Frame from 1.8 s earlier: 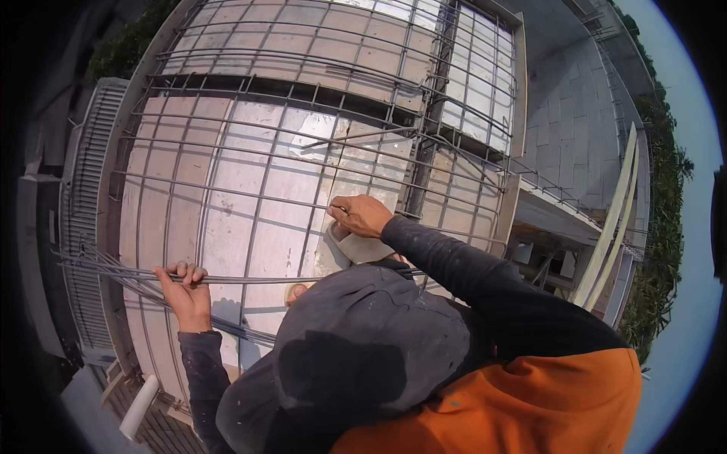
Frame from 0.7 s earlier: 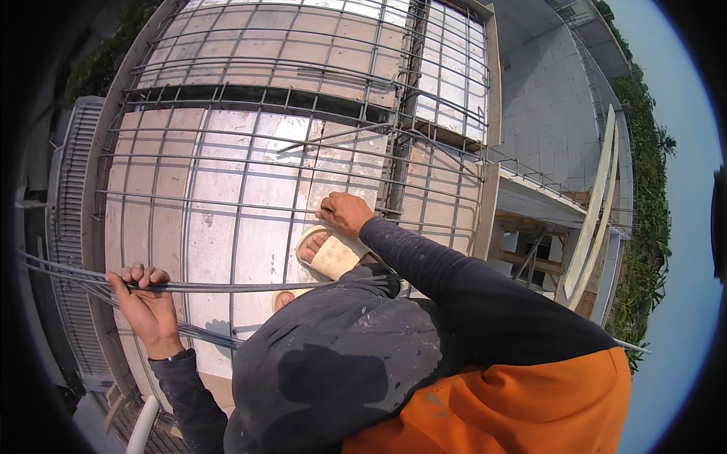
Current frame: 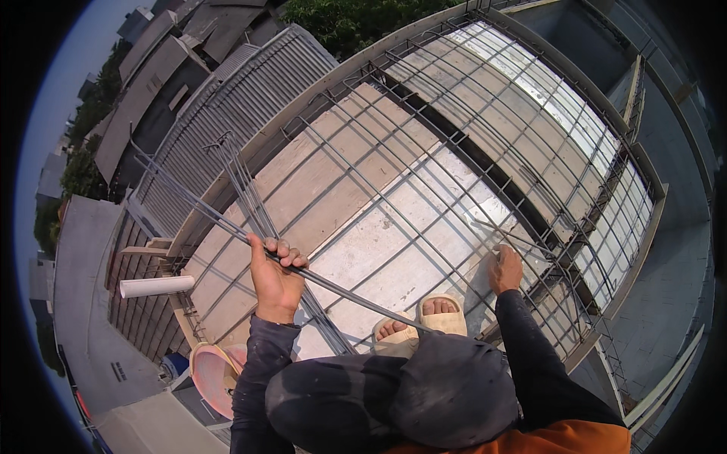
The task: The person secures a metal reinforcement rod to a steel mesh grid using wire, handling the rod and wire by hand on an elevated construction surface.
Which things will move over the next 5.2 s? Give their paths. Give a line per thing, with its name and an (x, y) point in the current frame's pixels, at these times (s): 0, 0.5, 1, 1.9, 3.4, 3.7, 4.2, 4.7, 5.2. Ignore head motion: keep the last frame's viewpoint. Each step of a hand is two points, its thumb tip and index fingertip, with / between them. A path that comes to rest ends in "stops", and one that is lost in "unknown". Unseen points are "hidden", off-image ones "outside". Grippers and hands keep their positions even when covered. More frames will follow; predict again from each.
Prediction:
bundle of hooked steel rods: (312, 309) (312, 309) (312, 309) (312, 309) (304, 268) (290, 280) (232, 288) (88, 314) (83, 375)
small bunch of steel rods: (318, 279) (338, 291) (338, 292) (341, 294) (392, 186) (406, 186) (367, 174) (356, 157) (297, 192)
steel rod: (426, 216) (454, 234) (446, 275) (449, 274) (383, 203) (383, 203) (383, 203) hidden hidden
left hand: (248, 233)/(270, 249) (238, 224)/(256, 239) (243, 206)/(251, 225) (245, 208)/(257, 226) (320, 279)/(315, 283) (307, 290)/(308, 299) (245, 300)/(250, 318) (69, 325)/(81, 348) (91, 406)/(98, 425)
right hand: (493, 256)/(496, 250) (481, 260)/(484, 258) (481, 306)/(485, 302) (485, 309)/(487, 306) (456, 259)/(452, 272) (463, 261)/(462, 268) (462, 253)/(470, 269) (604, 349)/(630, 353) (456, 349)/(487, 356)

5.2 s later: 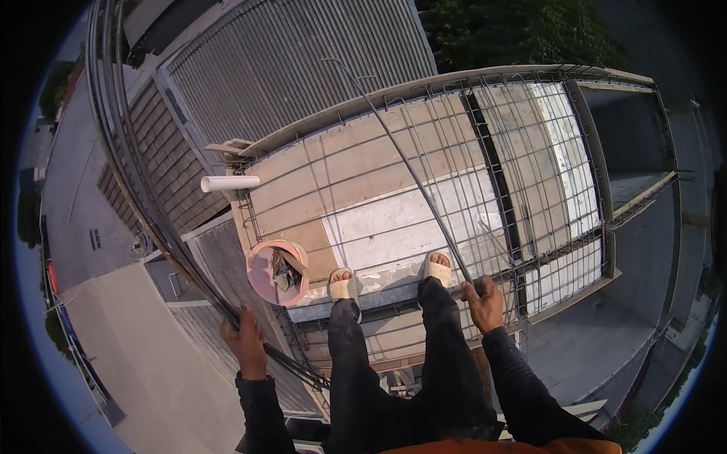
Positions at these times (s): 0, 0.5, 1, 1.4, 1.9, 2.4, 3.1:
bundle of hooked steel rods: (193, 275) (220, 264) (224, 248) (246, 249) (275, 234) (266, 240) (226, 231)
small bunch of steel rods: (426, 195) (400, 200) (395, 203) (400, 236) (401, 230) (402, 227) (396, 226)
left hand: (245, 304)/(245, 318) (251, 328)/(246, 336) (255, 342)/(251, 332) (252, 307)/(251, 321) (267, 299)/(263, 315) (264, 302)/(260, 320) (260, 311)/(255, 324)
right hand: (467, 282)/(474, 289) (417, 268)/(426, 269) (413, 269)/(420, 275) (413, 256)/(418, 260) (417, 249)/(420, 250) (419, 252)/(424, 252) (410, 262)/(412, 264)

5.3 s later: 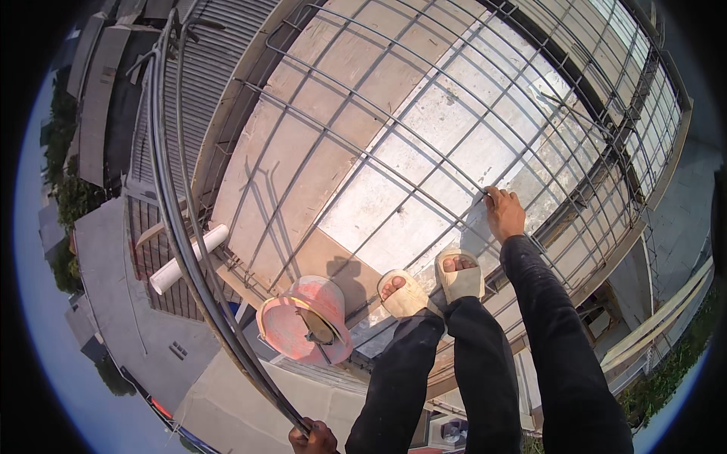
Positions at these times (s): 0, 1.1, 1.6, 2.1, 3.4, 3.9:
bundle of hooked steel rods: (216, 318) (215, 348) (227, 346) (234, 315) (230, 363) (246, 332)
small bunch of steel rods: (403, 184) (403, 184) (403, 184) (403, 184) (434, 197) (376, 168)
steel rod: (437, 151) (478, 163) (489, 167) (466, 155) (415, 130) (415, 130)
left hand: (317, 426)/(318, 427) (300, 416)/(302, 435) (309, 416)/(311, 437) (322, 416)/(318, 429) (306, 418)/(306, 435) (309, 429)/(323, 435)
right hand: (487, 199)/(489, 191) (499, 196)/(497, 188) (506, 198)/(505, 191) (507, 202)/(504, 193) (457, 221)/(460, 220) (423, 284)/(433, 265)

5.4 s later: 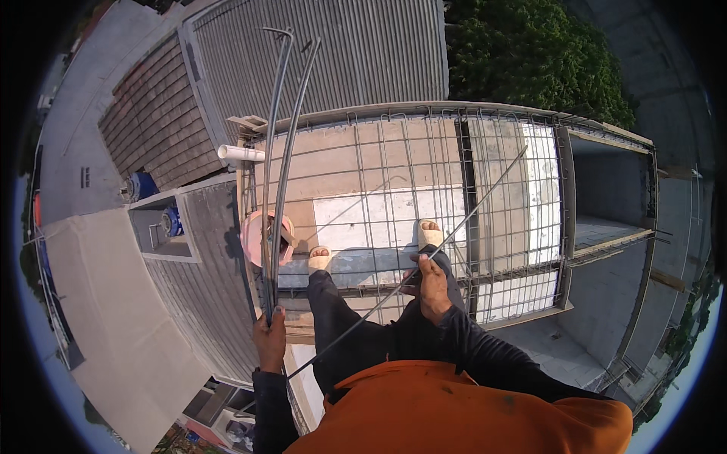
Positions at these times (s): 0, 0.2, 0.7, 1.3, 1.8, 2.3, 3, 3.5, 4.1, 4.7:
bundle of hooked steel rods: (270, 250) (264, 273) (255, 328) (270, 323) (272, 297) (299, 332) (303, 334) (280, 334) (310, 273) (320, 257)
hooked steel rod: (437, 250) (456, 241) (389, 220) (346, 223) (346, 217) (364, 244) (352, 238) (347, 225) stops
left hand: (278, 308)/(281, 322) (286, 327)/(291, 342) (286, 361)/(296, 370) (306, 351)/(315, 355) (313, 317)/(317, 320) (306, 326)/(306, 329) (321, 337)/(327, 340) (318, 342)/(325, 343) (331, 294)/(335, 295) (330, 280)/(334, 283)
right hand: (423, 254)/(411, 258) (464, 215)/(454, 220) (385, 221)/(387, 223) (341, 226)/(343, 228) (344, 213)/(345, 216) (350, 203)/(350, 203) (345, 211)/(344, 212) (344, 217)/(345, 219) (320, 293)/(321, 291) (324, 266)/(328, 270)

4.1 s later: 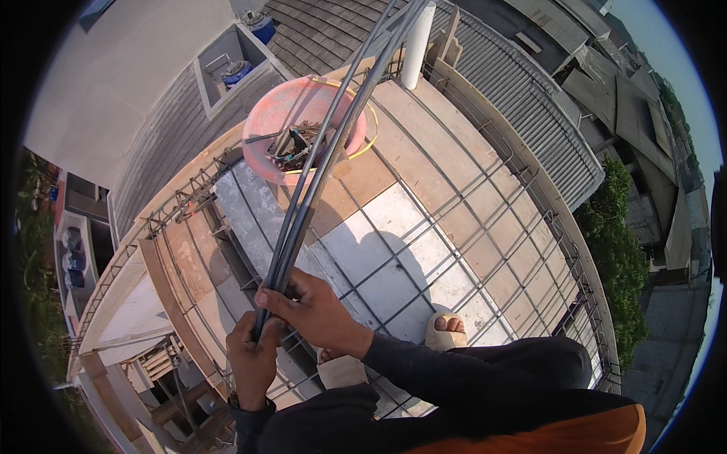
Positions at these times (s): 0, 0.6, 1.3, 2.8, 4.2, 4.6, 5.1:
bundle of hooked steel rods: (290, 244) (332, 246) (237, 173) (58, 283) (135, 259) (192, 254) (56, 225)
rusty steel rod: hidden hidden (317, 220) (342, 231) (331, 244) stops
steel rod: hidden hidden hidden hidden hidden (211, 225) (374, 207)
left hand: (272, 319)/(273, 327) (299, 296)/(295, 307) (210, 216)/(203, 225) (102, 366)/(110, 364) (182, 348)/(195, 359) (208, 338)/(210, 347) (107, 356)/(99, 347)
right hand: (260, 297)/(263, 292) (324, 266)/(316, 280) (329, 262)/(313, 276) (373, 206)/(360, 209) (234, 308)/(234, 309) (218, 312)/(222, 312) (373, 196)/(360, 200)

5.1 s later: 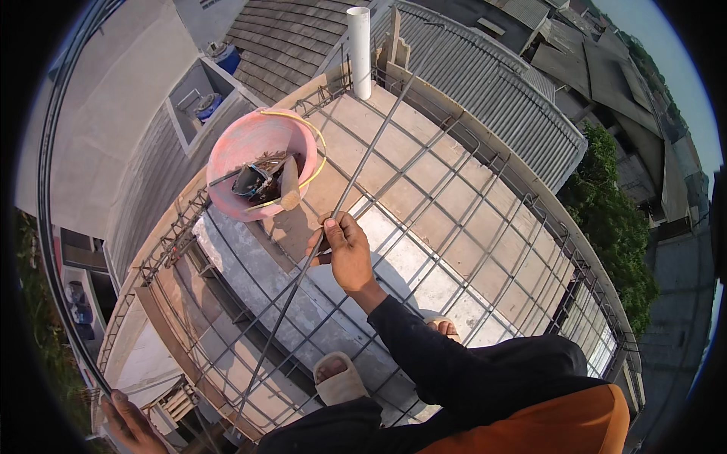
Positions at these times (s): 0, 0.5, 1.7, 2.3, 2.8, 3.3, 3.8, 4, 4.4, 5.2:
bundle of hooked steel rods: (57, 289) (71, 359) (151, 432) (156, 429) (140, 375) (122, 347) (138, 359) (164, 353) (191, 345) (173, 330)
steel rod: (324, 233) (324, 235) (267, 261) (265, 256) (275, 237) stops
pink bucket with tools: (262, 165) (262, 165) (262, 165) (262, 165) (262, 165) (262, 165) (319, 138) (438, 186) (507, 262) (505, 252)
left hand: (118, 397)/(111, 391) (147, 430)/(135, 421) outside (185, 452)/outside (181, 414)/(201, 420) (183, 410)/(201, 416) (177, 404)/(195, 407) (194, 389)/(210, 396) (216, 382)/(228, 387) (201, 380)/(212, 383)
right hand: (328, 219)/(318, 225) (339, 214)/(331, 218) (336, 192)/(327, 193) (328, 191)/(319, 193) (341, 170)/(334, 182) (290, 163)/(294, 174) (408, 149)/(398, 153) (512, 215)/(501, 221) (529, 291)/(515, 293) (224, 337)/(225, 313)

